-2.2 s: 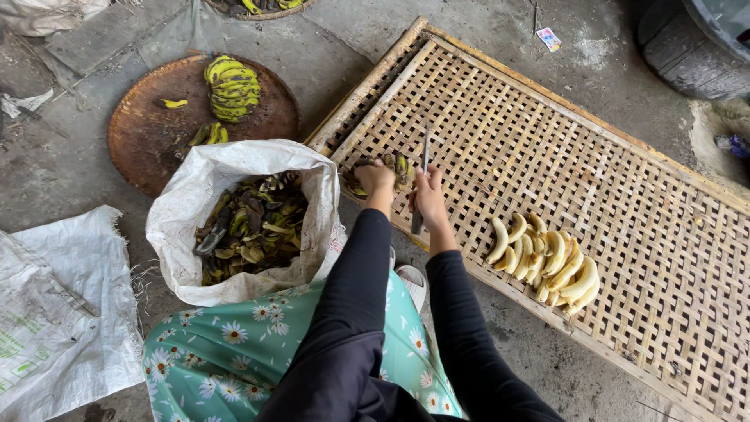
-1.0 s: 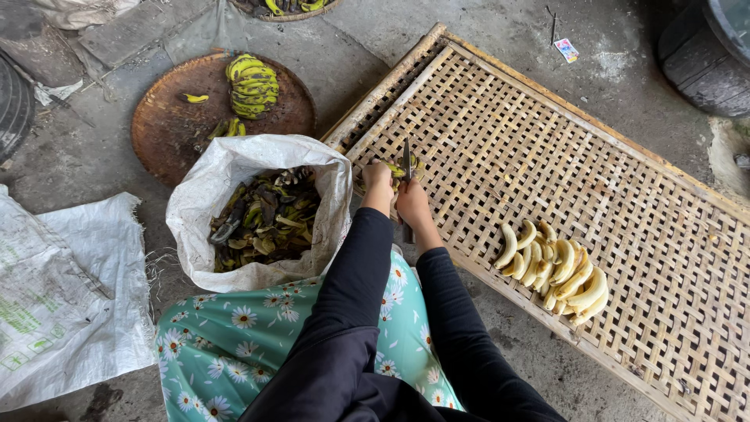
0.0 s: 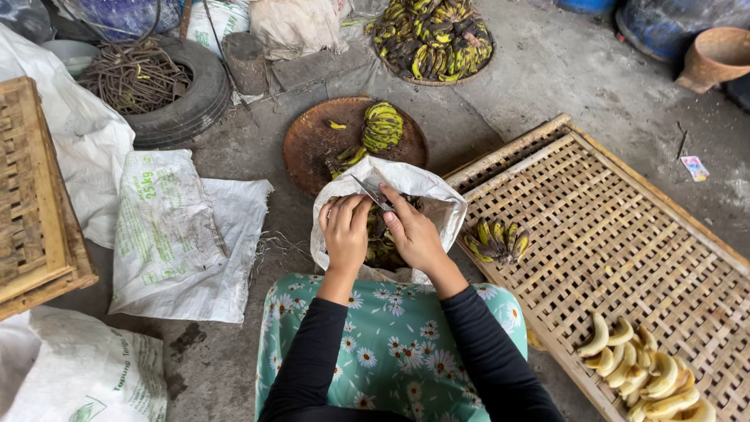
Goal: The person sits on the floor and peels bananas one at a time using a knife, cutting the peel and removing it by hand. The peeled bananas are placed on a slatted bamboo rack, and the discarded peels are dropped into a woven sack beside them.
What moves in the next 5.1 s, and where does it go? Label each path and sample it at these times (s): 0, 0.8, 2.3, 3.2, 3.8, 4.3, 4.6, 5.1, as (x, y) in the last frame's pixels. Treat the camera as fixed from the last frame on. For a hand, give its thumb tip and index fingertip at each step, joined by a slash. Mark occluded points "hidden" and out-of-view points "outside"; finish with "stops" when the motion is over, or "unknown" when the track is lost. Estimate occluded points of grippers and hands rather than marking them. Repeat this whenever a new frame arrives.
kitchen knife: (377, 197) (410, 208) (376, 219) (403, 203) (408, 211) (413, 207) (401, 204) (418, 191)
small banana: (355, 204) (371, 208) (366, 214) (378, 228) (367, 228) (353, 210) (379, 214) (381, 227)
left hand: (367, 206)/(369, 196) (381, 216)/(369, 198) (352, 200)/(369, 203) (364, 225)/(371, 221) (377, 230)/(374, 222) (374, 199)/(350, 186) (388, 216)/(379, 196) (340, 206)/(380, 196)
right hand: (386, 214)/(384, 186) (419, 192)/(404, 212) (384, 227)/(371, 207) (384, 216)/(384, 218) (389, 215)/(391, 223) (394, 214)/(400, 201) (383, 218)/(382, 208) (401, 209)/(401, 205)

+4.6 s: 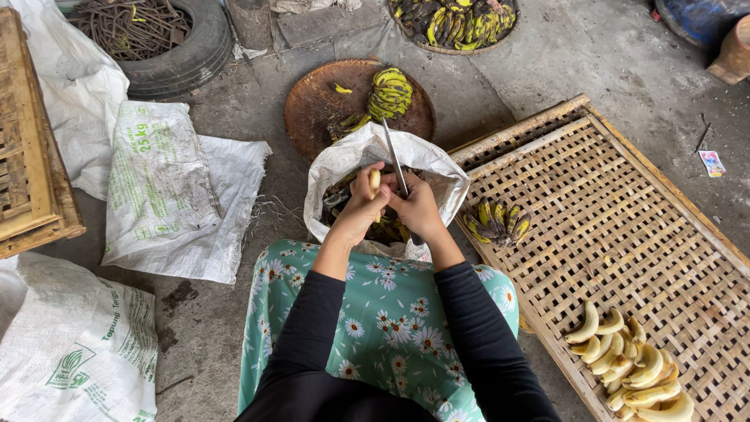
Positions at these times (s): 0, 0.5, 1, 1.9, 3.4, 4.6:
kitchen knife: (398, 176) (417, 163) (416, 169) (415, 181) (358, 179) (511, 181)
small banana: (375, 184) (375, 198) (363, 203) (352, 190) (364, 185) (609, 185)
left hand: (383, 187)/(377, 166) (334, 173)/(378, 166) (359, 182)/(365, 173) (333, 172)/(349, 164) (352, 161)/(359, 158) (614, 200)/(614, 176)
right hand: (379, 189)/(378, 178) (398, 181)/(398, 177) (444, 205)/(434, 182) (411, 185)/(412, 158) (377, 201)/(370, 171) (494, 187)/(496, 188)

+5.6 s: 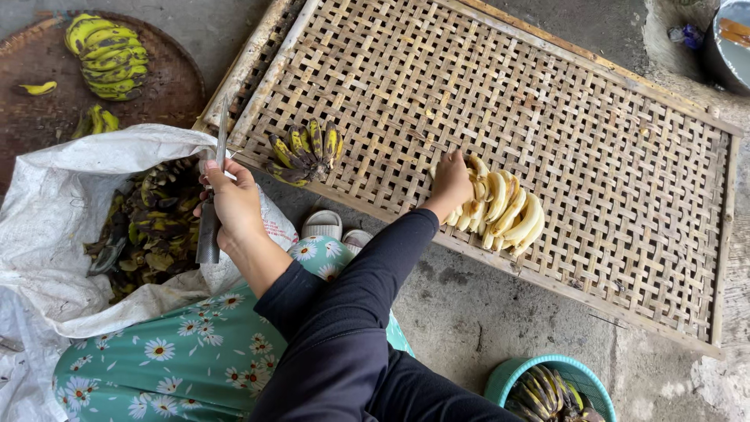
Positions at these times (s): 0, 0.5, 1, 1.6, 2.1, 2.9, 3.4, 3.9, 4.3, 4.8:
kitchen knife: (217, 176) (209, 186) (194, 186) (193, 201) (181, 169) (145, 184) (48, 245) (46, 237) (58, 216) (135, 216)
small banana: hidden hidden hidden (287, 76) (12, 264) (78, 229) (56, 247) (60, 258) (53, 254) (68, 244)
left hand: (461, 177)/(458, 152) (345, 154)/(330, 118) (288, 156)/(277, 175) (304, 62)/(286, 60) (5, 252)/outside (100, 227)/(79, 215) (81, 248)/(51, 231) (82, 251)/(66, 244) (75, 258)/(60, 235) (88, 243)/(46, 228)
right hand: (208, 163)/(212, 163) (201, 171)/(205, 172) (184, 172)/(190, 171) (180, 186)/(188, 183) (174, 151)/(140, 151) (112, 184)/(111, 159) (71, 260)/(56, 209) (69, 256)/(85, 219) (81, 229)/(99, 226) (116, 187)/(131, 222)

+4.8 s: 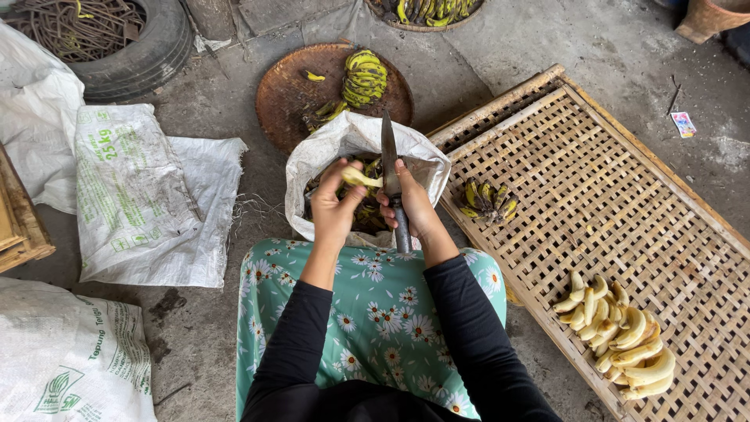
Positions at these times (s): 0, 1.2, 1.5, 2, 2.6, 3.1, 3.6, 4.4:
kitchen knife: (393, 184) (384, 166) (383, 176) (390, 171) (400, 176) (341, 190) (326, 203) (332, 179)
small banana: (359, 178) (358, 173) (362, 176) (357, 188) (368, 214) (334, 187) (329, 192) (346, 197)
left hand: (366, 184)/(359, 163) (367, 181)/(365, 170) (370, 185)/(368, 174) (354, 187)/(357, 179) (375, 204)/(376, 185) (301, 170)/(317, 158) (298, 156)/(312, 159) (324, 168)/(338, 171)
right hand: (400, 161)/(385, 186) (377, 178)/(384, 179) (380, 179)/(385, 176) (378, 184)/(381, 172) (383, 181)/(386, 184) (360, 204)/(355, 175) (347, 216)/(334, 186) (354, 203)/(345, 171)

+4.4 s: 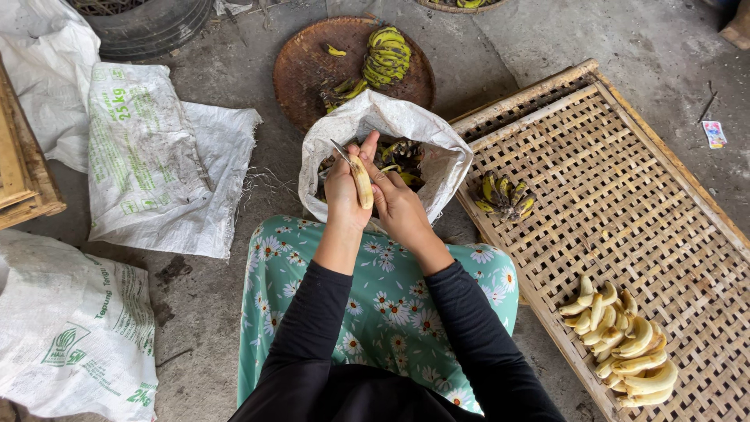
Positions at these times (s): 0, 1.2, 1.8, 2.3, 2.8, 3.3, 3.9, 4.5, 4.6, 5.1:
kitchen knife: (349, 162) (639, 213) (603, 303) (589, 316) (576, 308) (562, 368) (502, 252) (387, 158) (387, 152) (402, 164)
small banana: (362, 182) (593, 239) (568, 242) (550, 244) stops
small banana: hidden hidden hidden hidden hidden (494, 190) (442, 183) (369, 170) (371, 168) (352, 143)
left hand: (341, 150)/(356, 154) (595, 192)/(595, 211) (576, 251)/(573, 218) (531, 221)/(538, 195) (498, 200)/(462, 192) (486, 213)/(494, 194) (445, 190)/(447, 165) (377, 175)/(380, 157) (376, 173)/(381, 156) (348, 147)/(335, 127)
right hand: (369, 188)/(363, 155) (632, 231)/(656, 218) (590, 312)/(614, 310) (578, 326)/(601, 323) (564, 320)/(579, 317) (548, 380)/(572, 376) (516, 248)/(498, 230) (394, 184)/(406, 160) (393, 179)/(401, 163) (414, 147)/(391, 168)

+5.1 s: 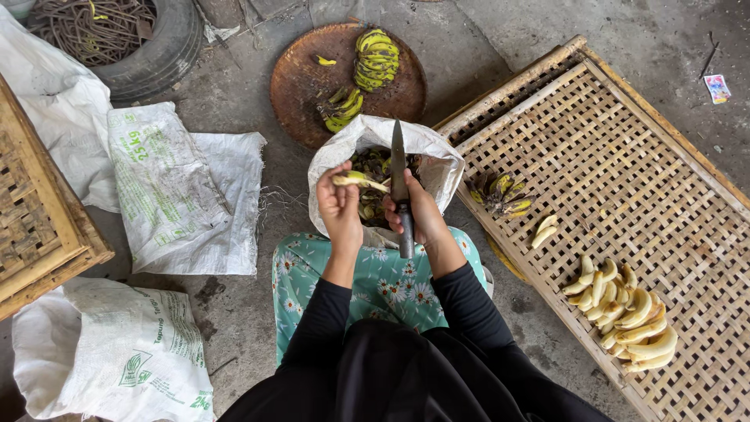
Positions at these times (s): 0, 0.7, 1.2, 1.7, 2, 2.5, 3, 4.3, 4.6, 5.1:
kitchen knife: (401, 188) (364, 203) (365, 188) (398, 161) (375, 185) (406, 187) (404, 185) (361, 232) (361, 229) (363, 215)
small banana: (356, 179) (354, 178) (364, 177) (367, 201) (354, 190) (375, 202) (380, 209) (361, 213) (366, 216) (376, 222)
left hand: (353, 183)/(340, 168) (348, 176)/(357, 171) (359, 184)/(365, 172) (365, 196)/(372, 181) (357, 193)/(359, 188) (367, 193)/(374, 188) (379, 196)/(383, 196) (339, 188)/(348, 188) (346, 194)/(355, 193) (360, 195)/(370, 198)
right hand: (409, 172)/(392, 192) (376, 220)/(373, 181) (381, 206)/(385, 191) (395, 162)/(402, 160) (369, 202)/(373, 188) (389, 194)/(385, 201) (385, 197)/(387, 197) (381, 248)/(371, 218) (383, 245)/(374, 216) (386, 238)/(381, 208)

